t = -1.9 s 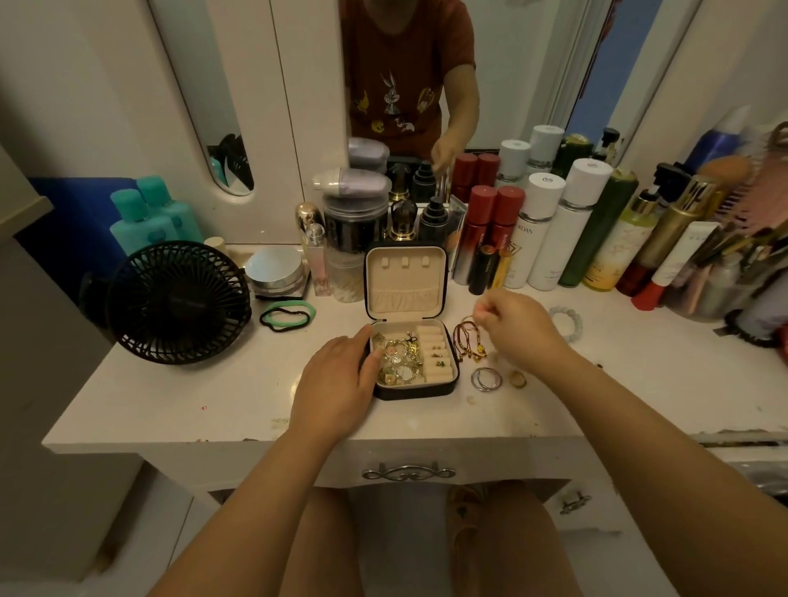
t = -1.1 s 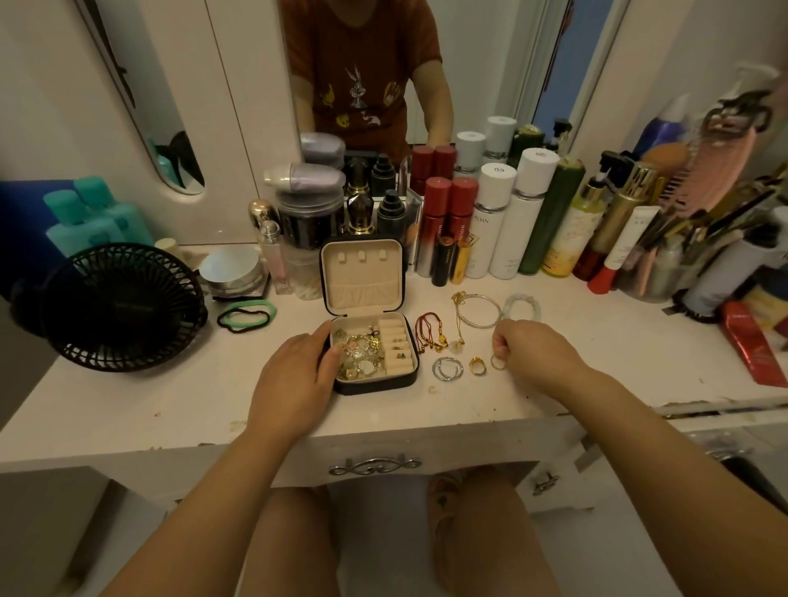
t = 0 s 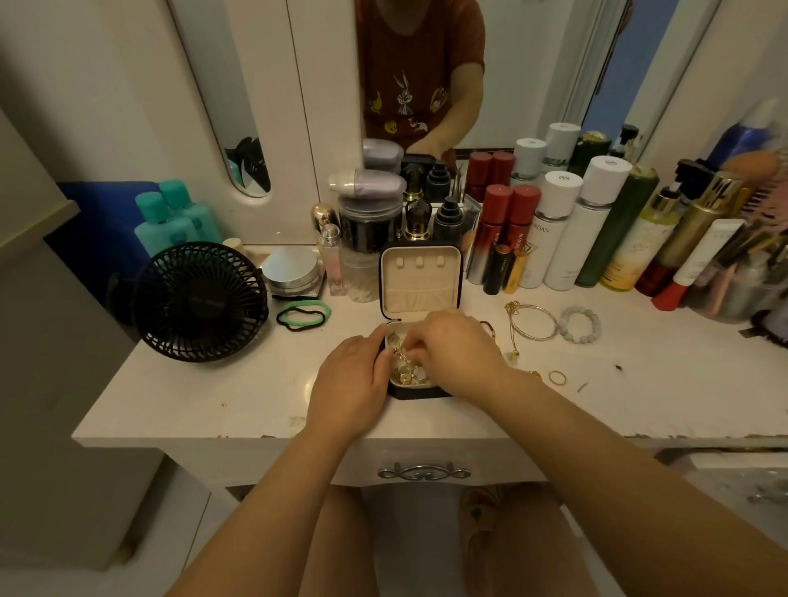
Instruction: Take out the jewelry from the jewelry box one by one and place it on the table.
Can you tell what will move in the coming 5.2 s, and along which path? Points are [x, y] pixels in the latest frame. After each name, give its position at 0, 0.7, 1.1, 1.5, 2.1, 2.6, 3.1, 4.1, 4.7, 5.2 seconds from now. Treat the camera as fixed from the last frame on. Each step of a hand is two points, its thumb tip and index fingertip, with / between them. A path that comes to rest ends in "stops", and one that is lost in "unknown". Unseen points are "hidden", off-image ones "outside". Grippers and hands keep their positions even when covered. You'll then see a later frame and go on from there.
silver pearl earring: hidden [414, 341] [513, 337] [578, 377] stops
right hand: [405, 340]/[402, 338] [412, 332]/[406, 322] [513, 326]/[507, 323] [573, 372]/[570, 372] [590, 348]/[568, 346] [439, 355]/[430, 347] [418, 366]/[415, 367] [601, 349]/[598, 347] [592, 361]/[584, 357] [580, 327]/[561, 324]

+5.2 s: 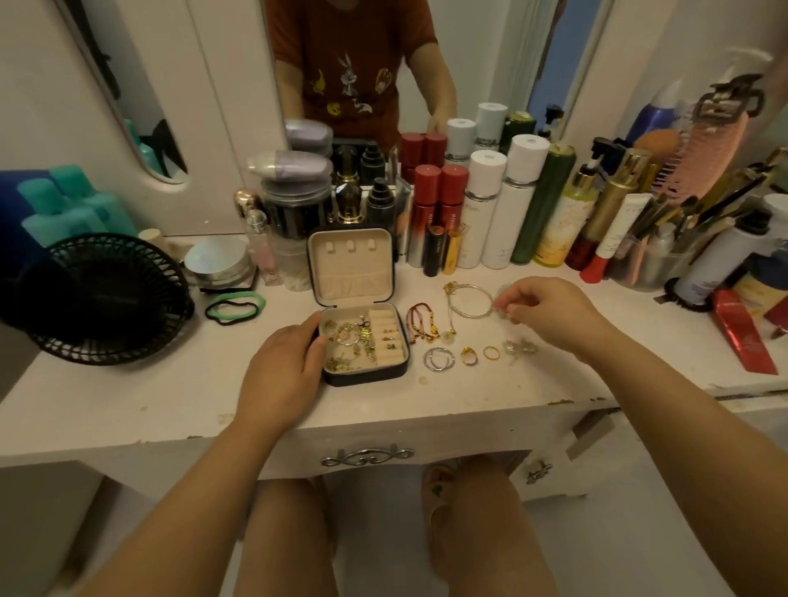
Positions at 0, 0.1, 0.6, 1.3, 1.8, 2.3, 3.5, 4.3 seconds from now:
small dangling earring: hidden hidden hidden hidden hidden [381, 325] [535, 334] [531, 333]
right hand: [508, 303]/[490, 301] [462, 307]/[447, 305] [346, 351]/[335, 345] [349, 333]/[342, 330] [338, 347]/[346, 355] [374, 317]/[371, 314] [544, 320]/[540, 332] [396, 332]/[383, 329]

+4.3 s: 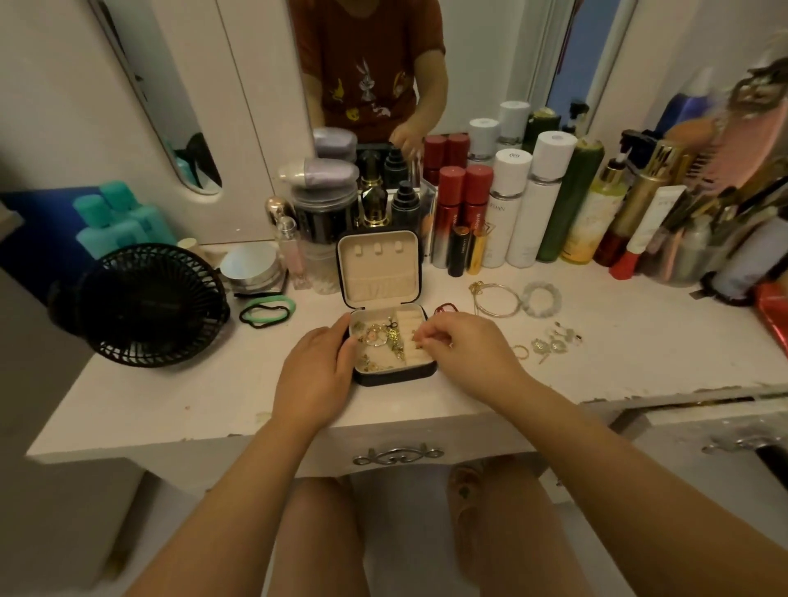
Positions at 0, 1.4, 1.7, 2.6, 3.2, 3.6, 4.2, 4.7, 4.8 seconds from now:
small silver drop earring: hidden hidden hidden [372, 329] [382, 330] [444, 320] [584, 331] [587, 338] [587, 338]
right hand: [425, 332]/[411, 330] [395, 315]/[394, 315] [385, 324]/[381, 327] [382, 324]/[373, 324] [388, 328]/[377, 322] [453, 317]/[443, 313] [590, 321]/[582, 319] [598, 324]/[585, 313] [592, 323]/[578, 313]

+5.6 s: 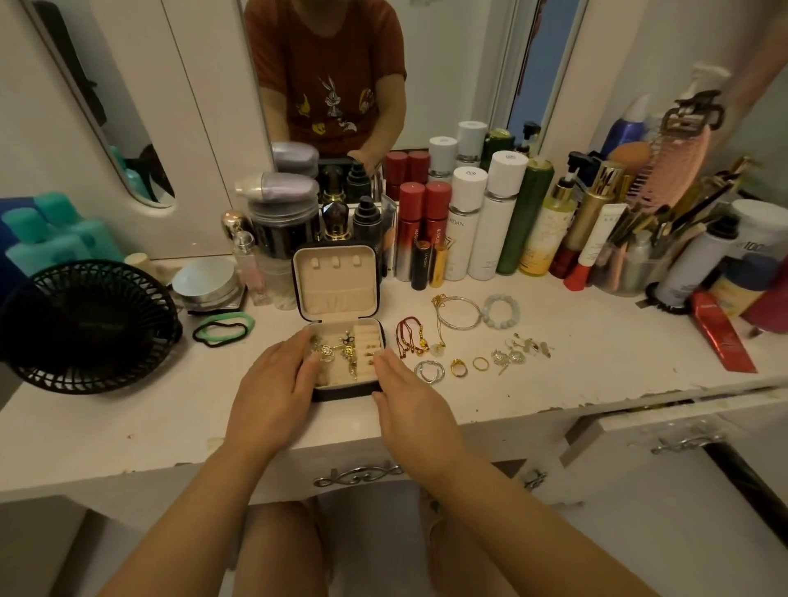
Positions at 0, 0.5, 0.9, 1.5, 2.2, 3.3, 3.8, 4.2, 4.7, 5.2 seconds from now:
chunky gold ring: [458, 367] [458, 367] [458, 367] [458, 367] [458, 355] [365, 330] stops
right hand: [372, 382]/[372, 337] [464, 386]/[460, 355] [485, 381]/[472, 375] [490, 355]/[482, 343] [458, 332]/[449, 330] [366, 318]/[357, 307] [371, 346]/[361, 314] [421, 345]/[390, 311] [536, 317]/[511, 295] [478, 312]/[470, 299]

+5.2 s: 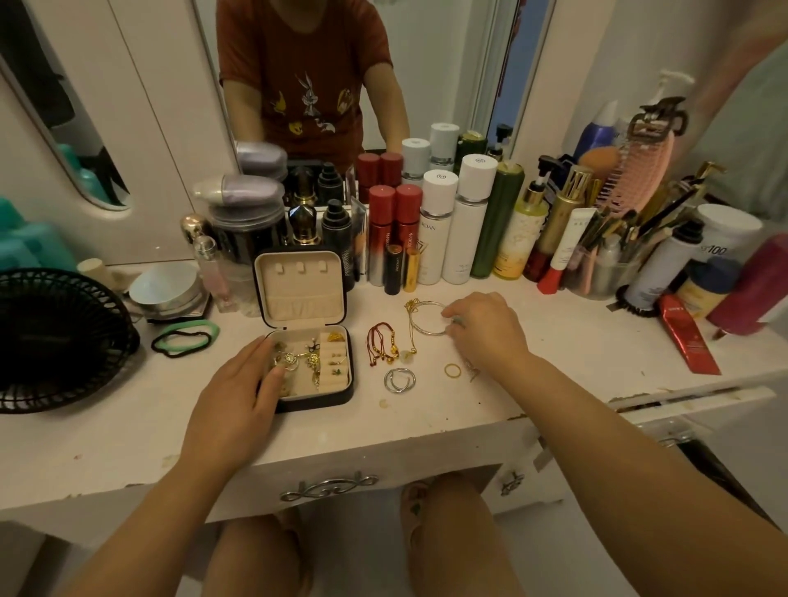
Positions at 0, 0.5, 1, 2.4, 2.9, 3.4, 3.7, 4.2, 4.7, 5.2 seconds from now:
silver bangle: [430, 318] [426, 318] [398, 305] [294, 364] stops
right hand: [450, 317]/[443, 304] [441, 332]/[432, 323] [396, 312]/[401, 316] [305, 355]/[299, 352] [459, 332]/[450, 328] [446, 349]/[437, 344] [476, 339]/[465, 332] [505, 345]/[496, 340] [465, 359]/[469, 341] [465, 358]/[464, 339]

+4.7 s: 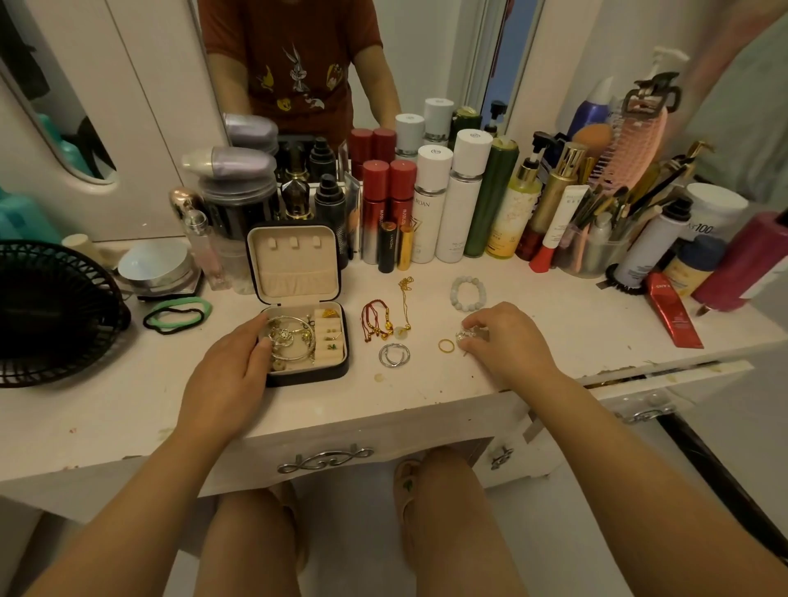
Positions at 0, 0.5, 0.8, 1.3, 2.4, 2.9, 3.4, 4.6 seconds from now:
small silver drop earring: hidden hidden [497, 323] [494, 323] [480, 316] [342, 313] [268, 326] hidden
right hand: [459, 334]/[462, 318] [459, 333]/[457, 316] [486, 331]/[484, 309] [484, 336]/[470, 314] [488, 314]/[476, 307] [354, 308]/[342, 304] [292, 315]/[279, 311] [472, 321]/[472, 323]

